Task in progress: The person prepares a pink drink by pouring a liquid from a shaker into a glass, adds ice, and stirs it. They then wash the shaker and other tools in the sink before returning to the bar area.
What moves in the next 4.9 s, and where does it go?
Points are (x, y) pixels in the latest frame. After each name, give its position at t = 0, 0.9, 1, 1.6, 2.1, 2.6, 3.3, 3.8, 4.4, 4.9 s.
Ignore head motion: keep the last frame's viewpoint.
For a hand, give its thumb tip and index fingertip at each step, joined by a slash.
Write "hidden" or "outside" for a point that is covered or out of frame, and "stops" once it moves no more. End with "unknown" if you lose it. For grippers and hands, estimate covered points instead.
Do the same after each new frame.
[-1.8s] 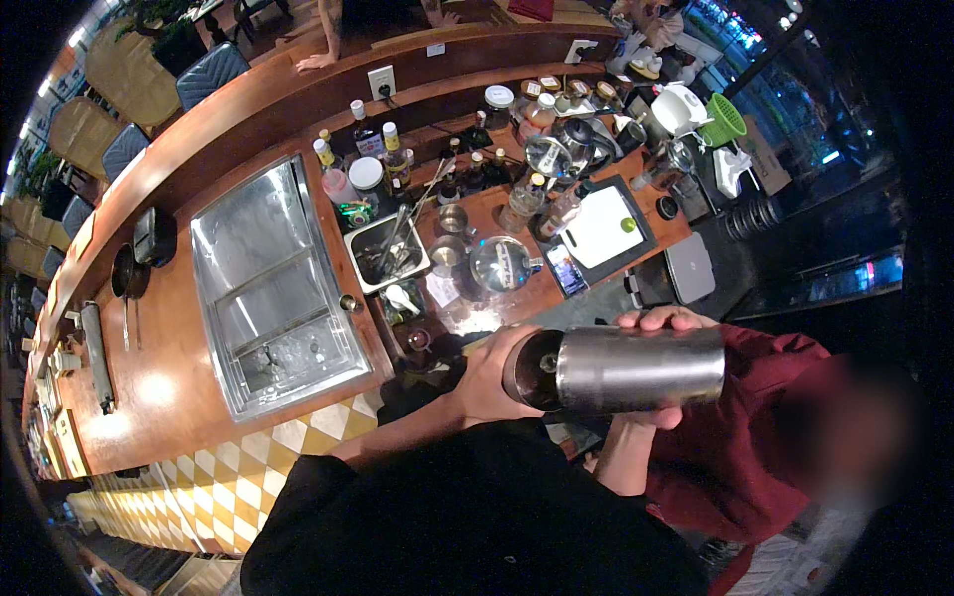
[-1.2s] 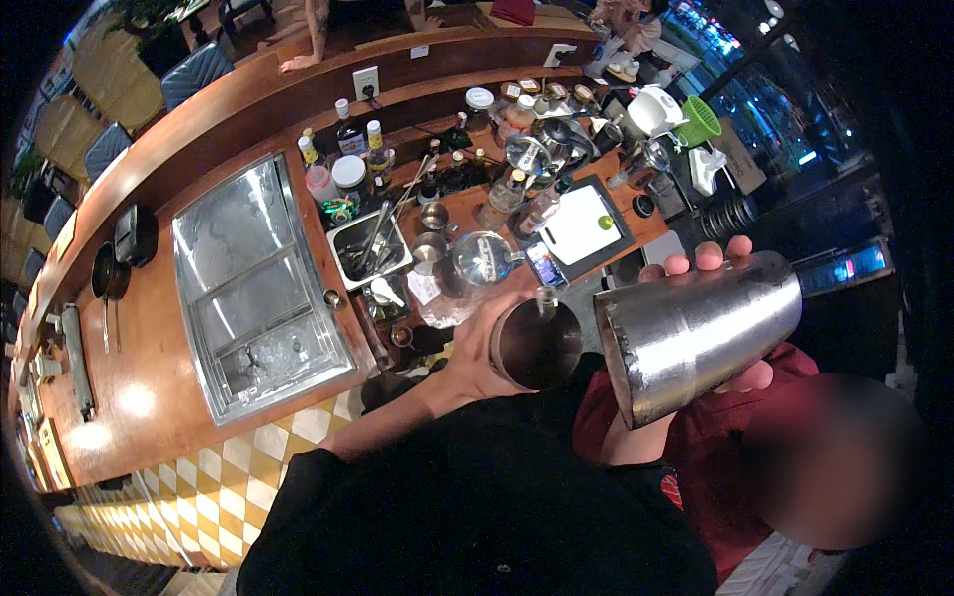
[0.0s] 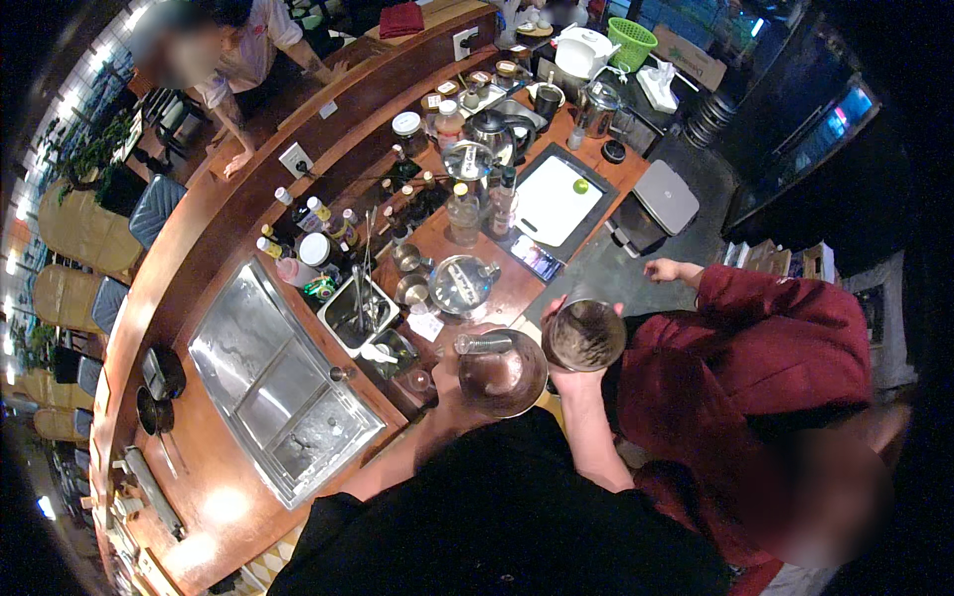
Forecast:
steel shaker tin with pink drink: (501, 372) (593, 301) (603, 306) (609, 304) (526, 338) (507, 329) (503, 310) (491, 304) (463, 325) (453, 422)
empty steel shaker tin: (583, 337) (518, 303) (521, 287) (514, 295) stops
metal coil spring: (484, 344) (612, 275) (624, 287) (632, 299) (555, 333) (518, 314) (522, 310) (520, 292) (546, 249) (520, 292)
left hand: (512, 380)/(495, 336) (606, 317)/(575, 261) (615, 322)/(586, 266) (625, 322)/(595, 263) (553, 354)/(509, 300) (535, 344)/(491, 297) (528, 333)/(480, 280) (517, 321)/(474, 275) (496, 336)/(447, 300) (469, 421)/(433, 392)
right hand: (619, 308)/(580, 299) (624, 288)/(589, 250) (635, 314)/(595, 261) (602, 284)/(589, 267) (544, 328)/(540, 338) (539, 332)/(545, 312) (554, 318)/(559, 298) (550, 297)/(555, 275) (575, 255)/(588, 232) (527, 299)/(531, 287)

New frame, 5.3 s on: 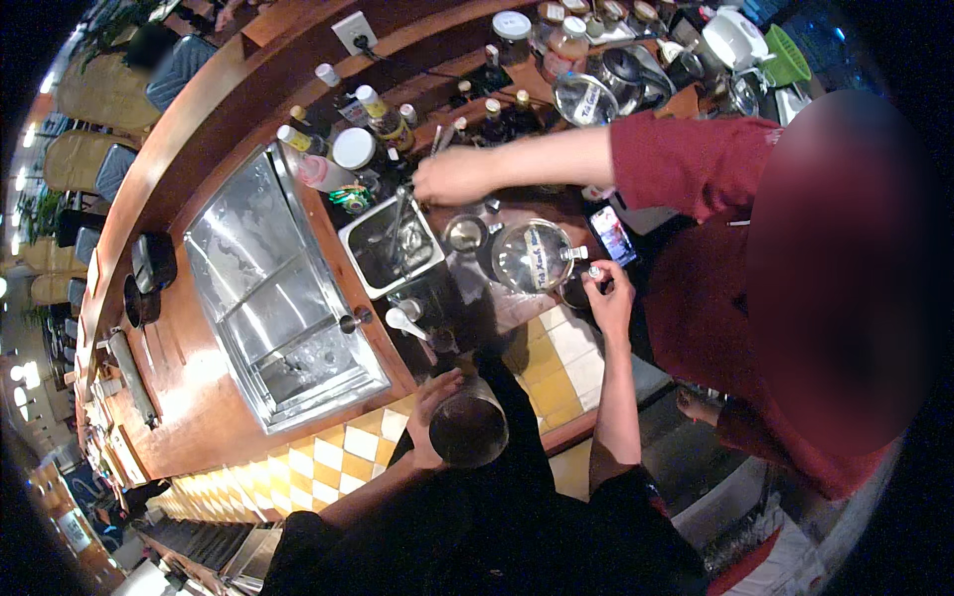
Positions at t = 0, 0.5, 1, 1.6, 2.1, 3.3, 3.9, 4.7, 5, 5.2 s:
steel shaker tin with pink drink: (468, 425) (469, 427) (434, 444) (357, 468) (385, 524) (483, 490) (452, 483) (404, 477) (416, 460) (431, 458)
clear martini glass: hidden hidden (327, 357) (327, 357) (327, 357) (299, 371) (295, 356) (187, 430) (172, 379) (137, 346)
left hand: (483, 430)/(454, 384) (499, 437)/(454, 387) (458, 455)/(416, 402) (386, 484)/(347, 439) (389, 543)/(378, 493) (307, 372)/(292, 367) (283, 320)/(283, 322) (250, 447)/(260, 448) (231, 370)/(235, 360) (194, 335)/(196, 324)
right hand: (587, 278)/(597, 267) (579, 296)/(606, 257) (564, 305)/(601, 261) (562, 363)/(581, 353) (389, 502)/(427, 476) (449, 494)/(496, 472) (417, 493)/(469, 464) (375, 485)/(417, 464) (384, 474)/(442, 450) (396, 469)/(458, 447)

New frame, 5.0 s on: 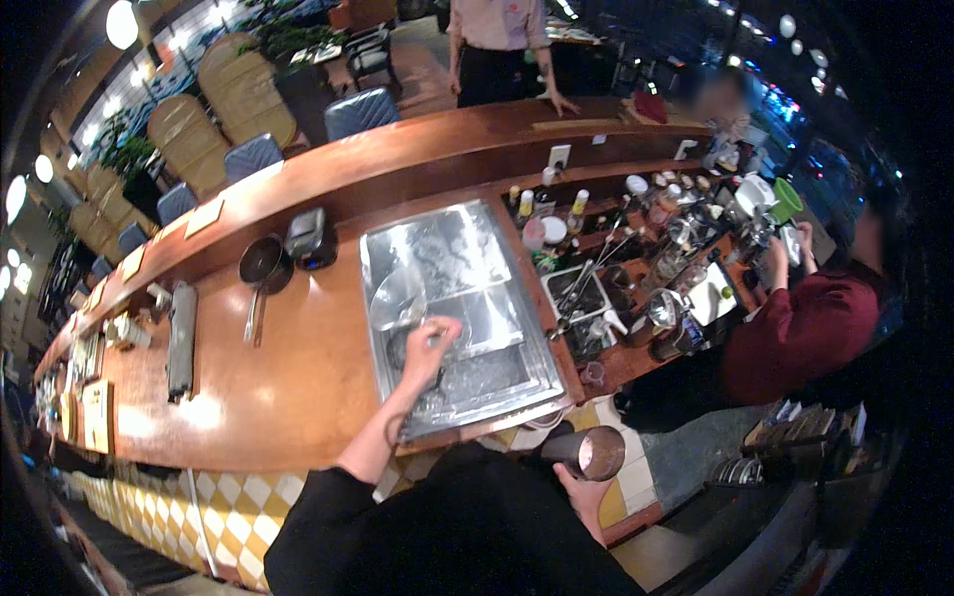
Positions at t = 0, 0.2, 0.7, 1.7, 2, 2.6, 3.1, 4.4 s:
steel shaker tin with pink drink: (586, 453) (596, 454) (633, 418) (639, 443) (615, 465) (555, 410) (547, 378) (466, 392)
clear martini glass: (404, 304) (411, 247) outside (482, 312) (482, 306) (492, 297) stops
fine mesh strainer: (597, 270) (597, 270) (597, 270) (597, 270) (597, 270) (597, 270) (597, 270) (708, 262)
left hand: (456, 331)/(458, 327) (460, 277)/(456, 274) (603, 85)/(596, 92) (487, 332)/(478, 326) (487, 325)/(476, 320) (550, 423)/(546, 382) (572, 412)/(537, 359) (509, 409)/(453, 382)
right hand: (556, 468)/(605, 446) (562, 467)/(615, 445) (607, 431)/(649, 412) (613, 466)/(641, 425) (584, 485)/(623, 442) (547, 433)/(579, 379) (624, 443)/(649, 410) (705, 297)/(711, 285)

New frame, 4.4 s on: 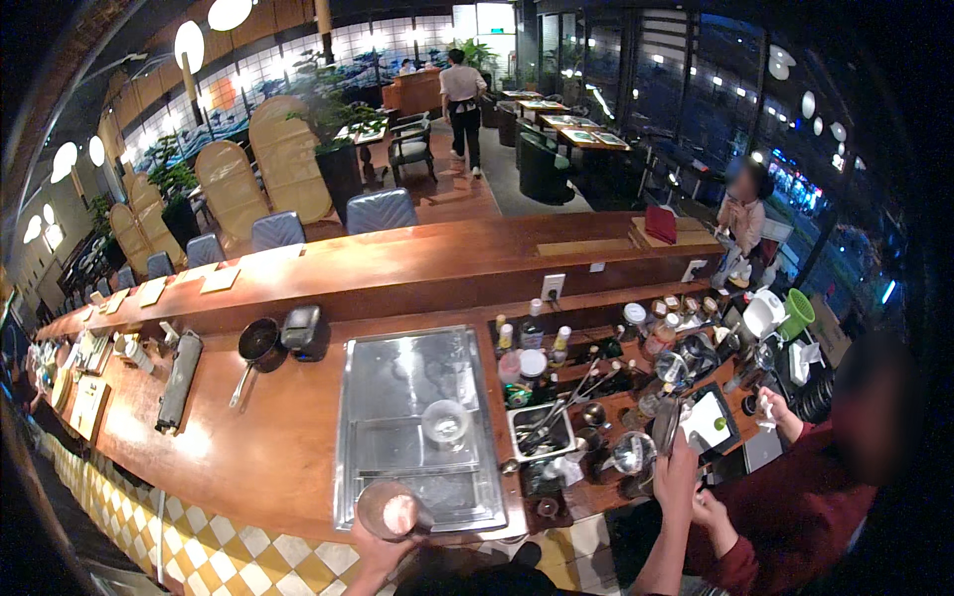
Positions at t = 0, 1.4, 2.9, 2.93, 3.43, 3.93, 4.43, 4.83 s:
steel shaker tin with pink drink: (389, 511) (322, 515) (402, 394) (402, 394) (409, 396) (411, 394) stops
fine mesh strainer: (666, 422) (502, 458) (442, 412) stops
left hand: (425, 535)/(381, 500) (352, 538)/(322, 501) (385, 418)/(396, 373) (385, 417)/(397, 373) (387, 413)/(405, 373) (388, 410)/(405, 371) (391, 407)/(410, 371) (392, 405)/(413, 367)
right hand: (661, 454)/(670, 441) (528, 457)/(530, 451) (484, 400)/(472, 403) (484, 400)/(472, 402) stops

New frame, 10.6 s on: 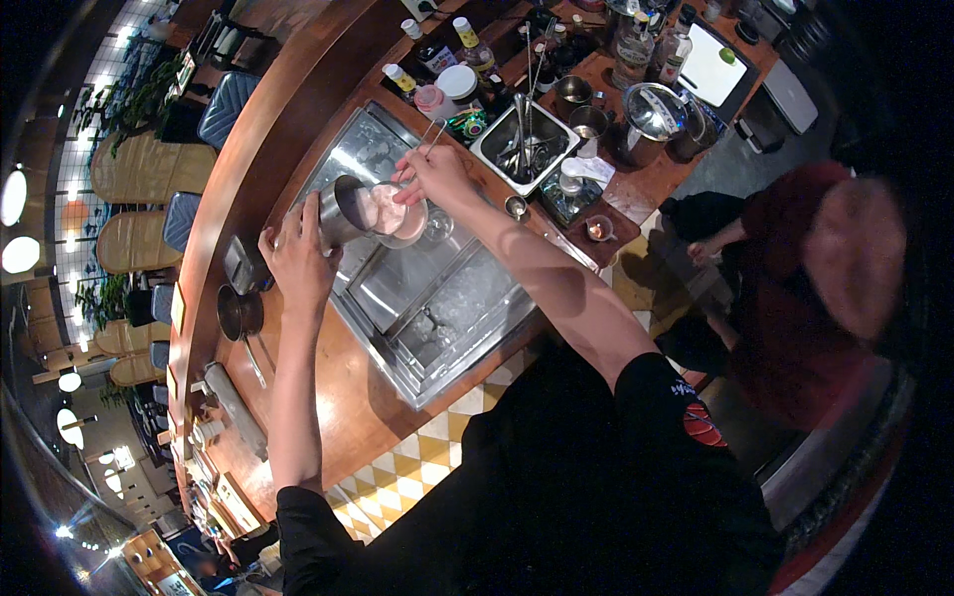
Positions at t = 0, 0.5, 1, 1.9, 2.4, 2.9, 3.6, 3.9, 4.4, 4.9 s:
steel shaker tin with pink drink: (340, 212) (327, 206) (323, 206) (325, 207) (331, 209) (331, 211) (321, 223) (303, 244) (338, 309) (384, 332)
left hand: (331, 247)/(315, 193) (315, 245)/(299, 189) (308, 243)/(294, 187) (314, 243)/(304, 185) (321, 246)/(308, 188) (327, 247)/(306, 191) (348, 252)/(302, 214) (342, 267)/(295, 242) (376, 320)/(327, 304) (413, 346)/(366, 329)

